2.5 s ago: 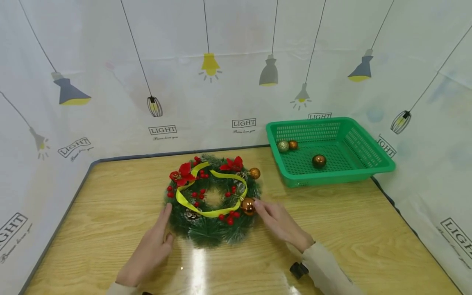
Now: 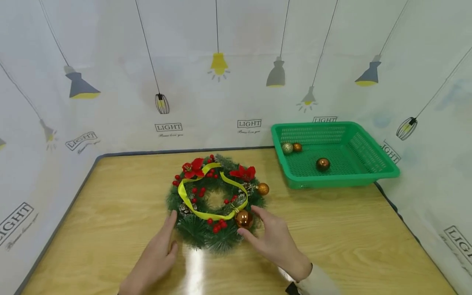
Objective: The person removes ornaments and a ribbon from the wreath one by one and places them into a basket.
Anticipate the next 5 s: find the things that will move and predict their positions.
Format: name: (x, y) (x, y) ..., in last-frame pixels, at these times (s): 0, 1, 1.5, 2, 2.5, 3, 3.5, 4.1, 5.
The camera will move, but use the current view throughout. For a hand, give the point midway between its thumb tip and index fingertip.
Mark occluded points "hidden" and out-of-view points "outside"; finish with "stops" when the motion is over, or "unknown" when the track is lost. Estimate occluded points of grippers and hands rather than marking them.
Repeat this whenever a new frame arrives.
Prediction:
large shiny copper ball ornament: (243, 219) (242, 202) (238, 203) (250, 188) (271, 171) (290, 164) (313, 152) (328, 146) (329, 148)
right hand: (245, 215) (242, 199) (237, 199) (251, 186) (271, 170) (289, 162) (312, 152) (325, 146) (334, 136)

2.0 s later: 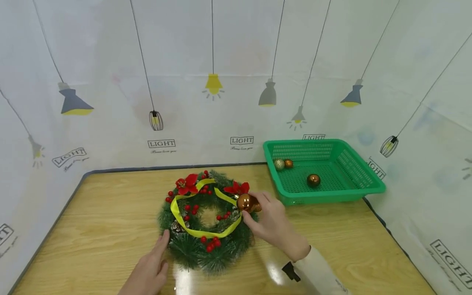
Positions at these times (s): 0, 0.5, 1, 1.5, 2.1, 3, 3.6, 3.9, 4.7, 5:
large shiny copper ball ornament: (245, 202) (265, 185) (283, 178) (305, 166) (318, 161) (320, 162) (300, 164) stops
right hand: (245, 200) (265, 184) (282, 176) (304, 166) (316, 160) (323, 151) (327, 155) (314, 159) (291, 167) (280, 171)

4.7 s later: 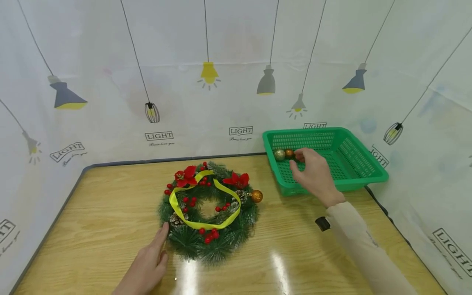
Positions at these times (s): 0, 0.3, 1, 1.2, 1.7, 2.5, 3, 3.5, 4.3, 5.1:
small orange-gold ball ornament: (257, 196) (257, 196) (257, 196) (257, 196) (257, 195) (256, 194) (254, 192) (252, 189) (249, 186) (247, 189)
right hand: (290, 158) (280, 162) (262, 175) (258, 179) (254, 187) (253, 193) (251, 190) (249, 189) (246, 186) (244, 188)

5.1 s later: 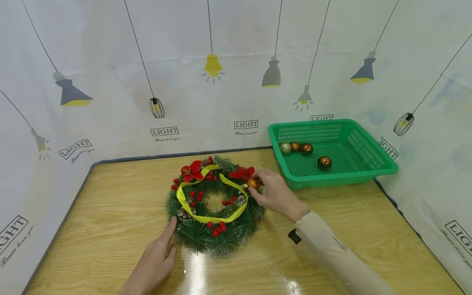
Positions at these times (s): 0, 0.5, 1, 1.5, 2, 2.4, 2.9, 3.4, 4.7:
small orange-gold ball ornament: (253, 184) (250, 187) (260, 180) (269, 175) (273, 170) (280, 164) (287, 159) (296, 156) (324, 143)
right hand: (250, 183) (248, 186) (255, 179) (264, 174) (269, 169) (275, 162) (282, 158) (291, 156) (316, 142)

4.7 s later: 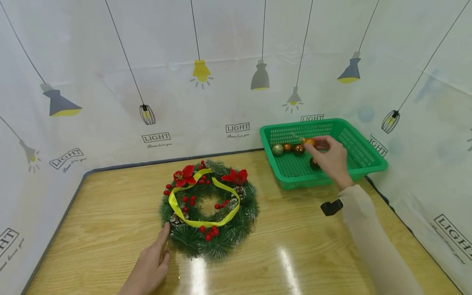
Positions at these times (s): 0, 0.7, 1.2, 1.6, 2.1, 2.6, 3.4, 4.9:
small orange-gold ball ornament: (309, 143) (316, 138) (319, 136) (316, 142) (283, 172) stops
right hand: (305, 143) (313, 138) (315, 137) (318, 136) (322, 138) (303, 141) (285, 148) (254, 165)

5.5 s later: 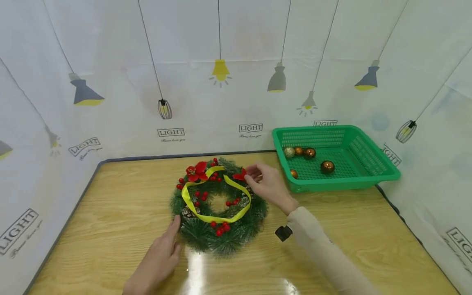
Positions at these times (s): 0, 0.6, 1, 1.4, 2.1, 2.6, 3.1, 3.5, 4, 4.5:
yellow ribbon: (201, 216) (201, 216) (201, 216) (201, 216) (200, 215) (210, 189) (223, 176) (240, 167) (248, 162) (266, 156)
right hand: (245, 173) (227, 182) (214, 194) (205, 204) (202, 214) (214, 188) (226, 175) (244, 159) (261, 148) (280, 134)

